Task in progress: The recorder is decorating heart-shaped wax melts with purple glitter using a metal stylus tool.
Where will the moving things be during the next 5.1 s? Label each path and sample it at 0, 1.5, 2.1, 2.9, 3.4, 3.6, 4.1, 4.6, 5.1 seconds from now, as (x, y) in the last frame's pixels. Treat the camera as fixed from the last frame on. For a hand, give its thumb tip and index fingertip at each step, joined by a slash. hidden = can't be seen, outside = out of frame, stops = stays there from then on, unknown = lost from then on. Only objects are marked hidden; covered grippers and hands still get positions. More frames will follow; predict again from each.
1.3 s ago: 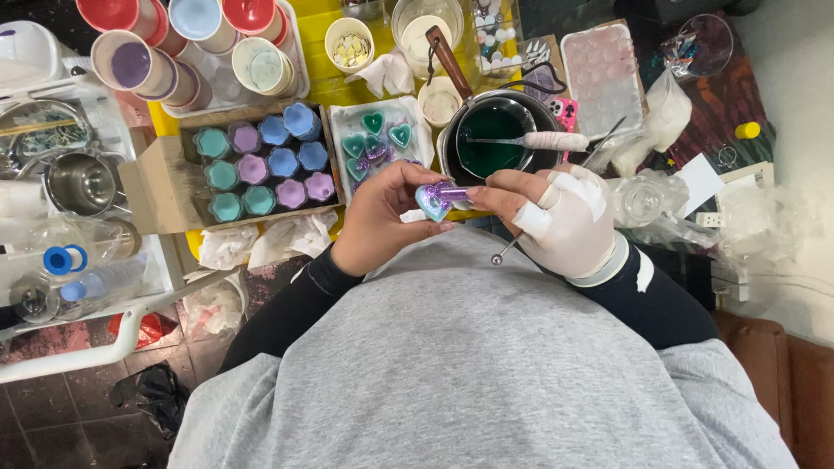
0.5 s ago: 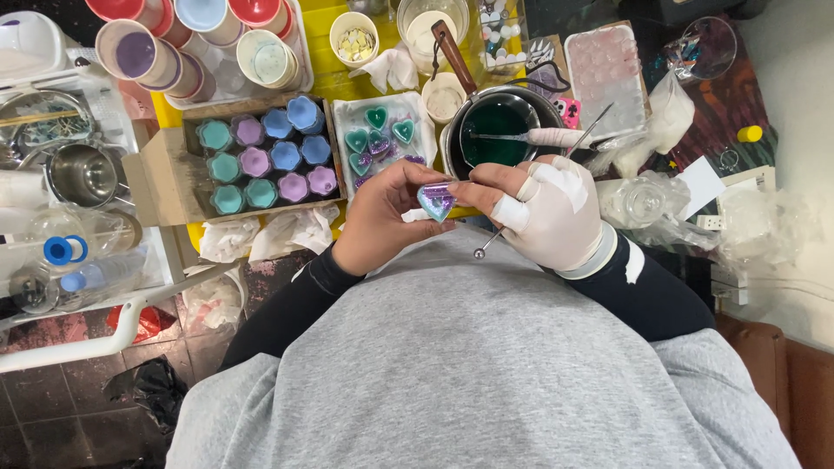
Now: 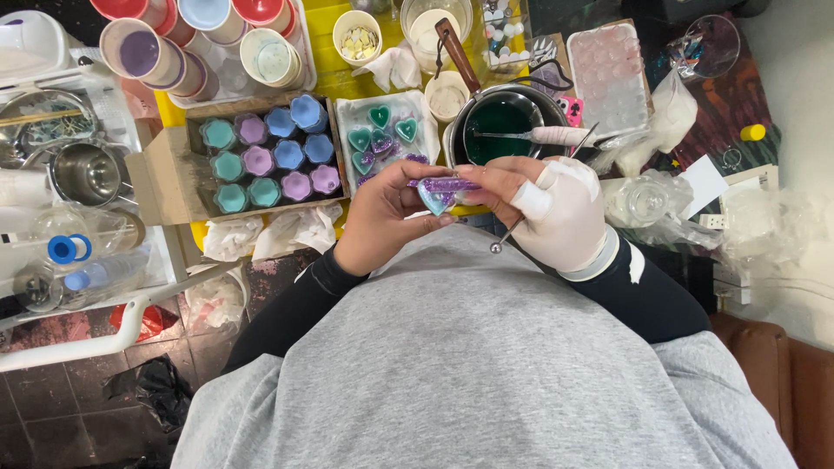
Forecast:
teal heart wax melt with purple glitter: (437, 197) (349, 180) (372, 173) (378, 174) (402, 179) (413, 183) (426, 186) (427, 197) (430, 188)
metal stylus with ball end: (546, 186) hidden hidden hidden (586, 204) (598, 197) (575, 146) (508, 194) (515, 192)
small purple glitter vial: (447, 184) (411, 205) (419, 199) (419, 196) hidden hidden hidden hidden hidden
left hand: (446, 221)/(443, 174) (371, 202)/(351, 162) (391, 196)/(376, 156) (394, 198)/(380, 155) (411, 204)/(404, 147) (421, 208)/(418, 150) (426, 211)/(414, 173) (408, 208)/(438, 172) (409, 189)/(442, 160)
right hand: (472, 195)/(462, 171) (418, 207)/(422, 201) (433, 201)/(431, 200) (417, 203)/(425, 189) (597, 239)/(544, 186) (645, 231)/(573, 178) (632, 160)/(589, 157) (566, 213)/(523, 213) (556, 208)/(529, 214)

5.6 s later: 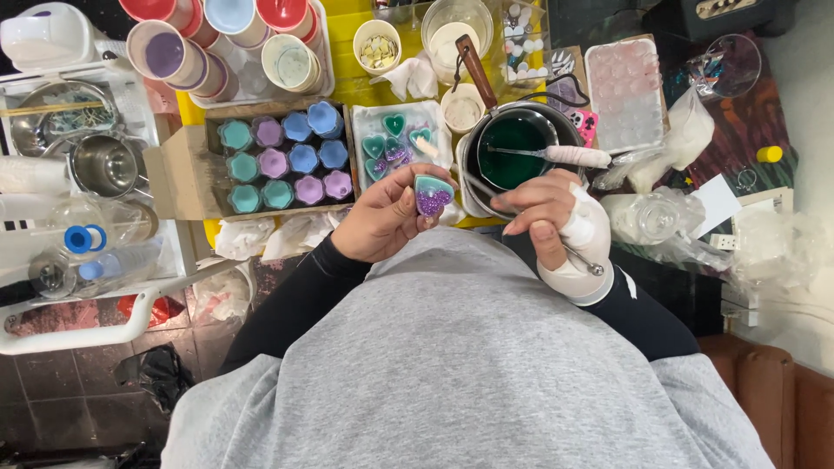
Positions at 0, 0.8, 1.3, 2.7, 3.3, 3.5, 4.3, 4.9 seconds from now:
teal heart wax melt with purple glitter: (433, 194) (436, 194) (434, 196) (432, 184) (427, 179) stops
metal stylus with ball end: (508, 205) (500, 203) (490, 211) (542, 179) (512, 195) (512, 207) (508, 205) (487, 198)
left hand: (410, 189)/(442, 174) (413, 187)/(446, 178) (413, 187)/(444, 174) (438, 206)/(440, 160) (449, 198)/(420, 162) (452, 193)/(415, 161) stops
right hand: (534, 218)/(517, 230) (517, 219)/(509, 230) (501, 223)/(497, 236) (577, 199)/(547, 206) (536, 210)/(519, 221) (524, 221)/(510, 228) (514, 214)/(502, 223) (505, 212)/(494, 222)

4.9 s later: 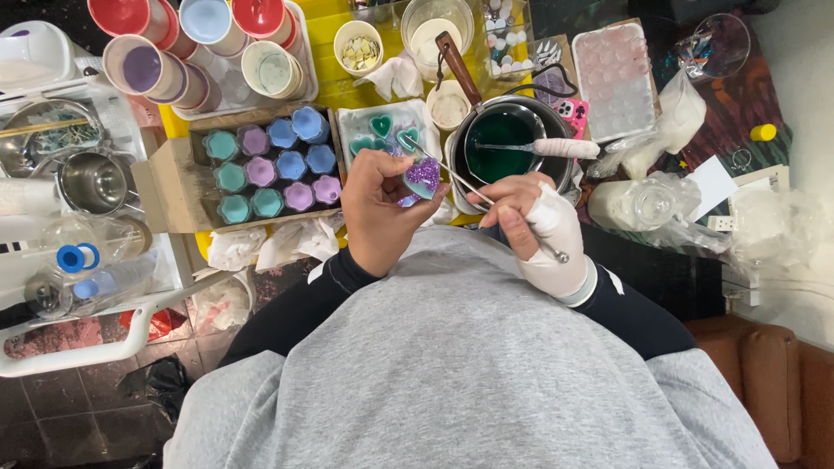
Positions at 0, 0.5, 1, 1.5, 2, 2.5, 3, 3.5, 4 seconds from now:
metal stylus with ball end: (483, 197) (490, 187) (501, 201) (491, 204) (500, 198) (500, 201) (480, 196) (497, 197) (496, 199)

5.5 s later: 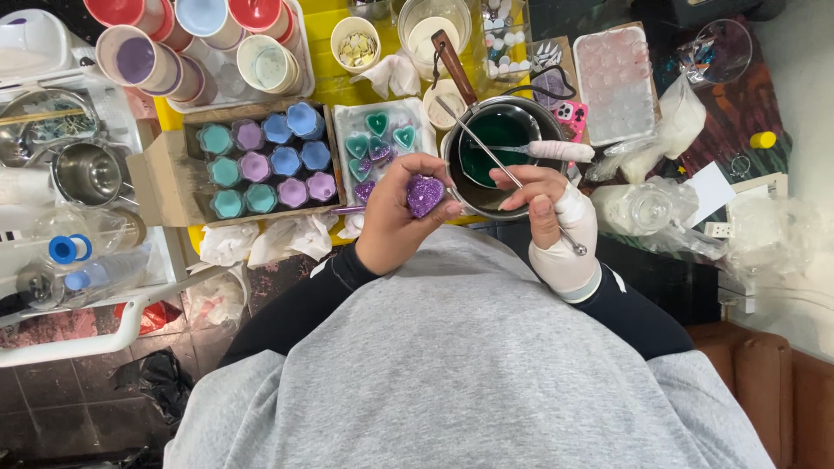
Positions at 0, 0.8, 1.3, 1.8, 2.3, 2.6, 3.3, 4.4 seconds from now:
teal heart wax melt with purple glitter: (425, 195) (414, 195) (417, 188) (432, 191) (427, 182) (426, 180) (421, 178) (420, 176)
metal stylus with ball end: (508, 173) (480, 157) (464, 141) (478, 135) (502, 180) (505, 195) (480, 201) (477, 197)
left hand: (460, 210)/(442, 168) (457, 199)/(383, 136) (451, 200)/(391, 134) (436, 213)/(429, 155) (444, 197)/(414, 167) (447, 193)/(415, 164) (443, 190)/(408, 166) (441, 187)/(406, 164)
right hand: (536, 199)/(510, 206) (432, 228)/(478, 197) (424, 217)/(463, 185) (455, 201)/(488, 185) (544, 246)/(520, 229) (542, 241)/(515, 237) (506, 237)/(501, 246) (499, 230)/(498, 242)

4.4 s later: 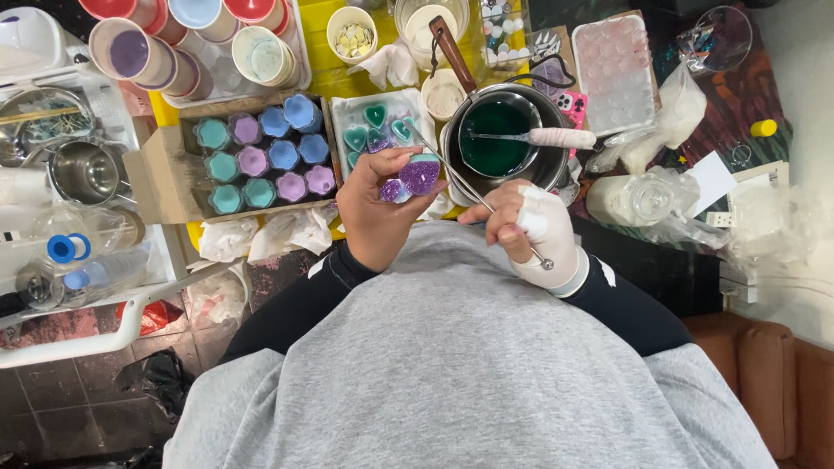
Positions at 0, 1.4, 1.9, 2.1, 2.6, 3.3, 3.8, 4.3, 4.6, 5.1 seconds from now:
teal heart wax melt with purple glitter: (420, 173) (410, 184) (414, 175) (417, 177) (416, 176) (376, 143) (393, 146) (395, 151) stops
metal stylus with ball end: (477, 194) (487, 193) (474, 203) (470, 201) (459, 195) (429, 178) (420, 175) (427, 178) (424, 184) (428, 169)
left hand: (441, 184)/(405, 162) (383, 189)/(417, 163) (382, 153)/(433, 164) (386, 155)/(434, 159) (387, 159)/(431, 159) (355, 136)/(368, 126) (376, 140)/(377, 130) (381, 147)/(377, 137) (379, 146)/(373, 137) (382, 135)/(375, 129)
right hand: (500, 227)/(499, 238) (530, 237)/(510, 243) (490, 227)/(490, 243) (484, 222)/(485, 239) (467, 221)/(475, 232) (438, 204)/(433, 209) (424, 202)/(426, 207) (434, 200)/(432, 208) (430, 206)/(432, 213) (432, 192)/(425, 196)

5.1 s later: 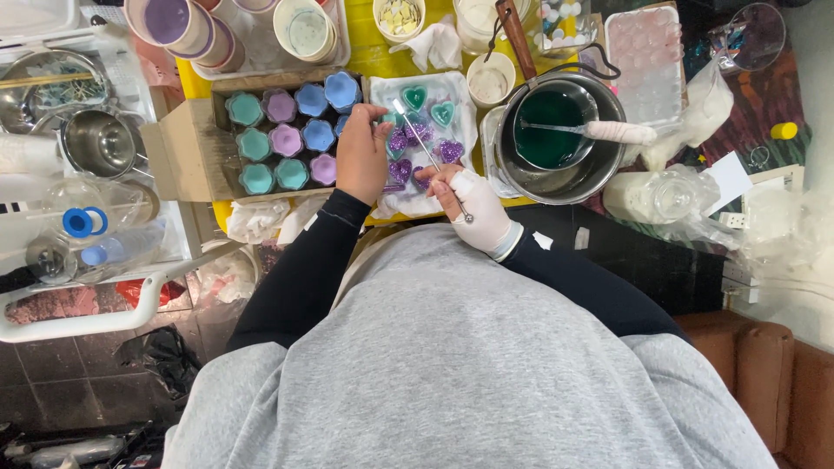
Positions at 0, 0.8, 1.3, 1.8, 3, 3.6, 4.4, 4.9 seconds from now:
teal heart wax melt with purple glitter: (396, 141) (406, 137) (403, 139) (405, 144) (437, 181) (435, 194) (397, 153) (400, 147)
metal stylus with ball end: (433, 159) (443, 150) (443, 162) (493, 173) (477, 142) (471, 152) (549, 140) (548, 143)
left hand: (387, 122)/(380, 114) (400, 118)/(392, 102) (397, 122)/(387, 90) (383, 134)/(405, 124) (439, 208)/(430, 151) (438, 227)/(432, 156) (406, 173)/(393, 142) (398, 169)/(398, 137)
right hand: (435, 183)/(428, 187) (443, 169)/(436, 177) (436, 176)/(424, 166) (486, 211)/(485, 204) (438, 206)/(477, 188) (446, 203)/(469, 198) (490, 206)/(545, 197) (495, 211)/(544, 208)

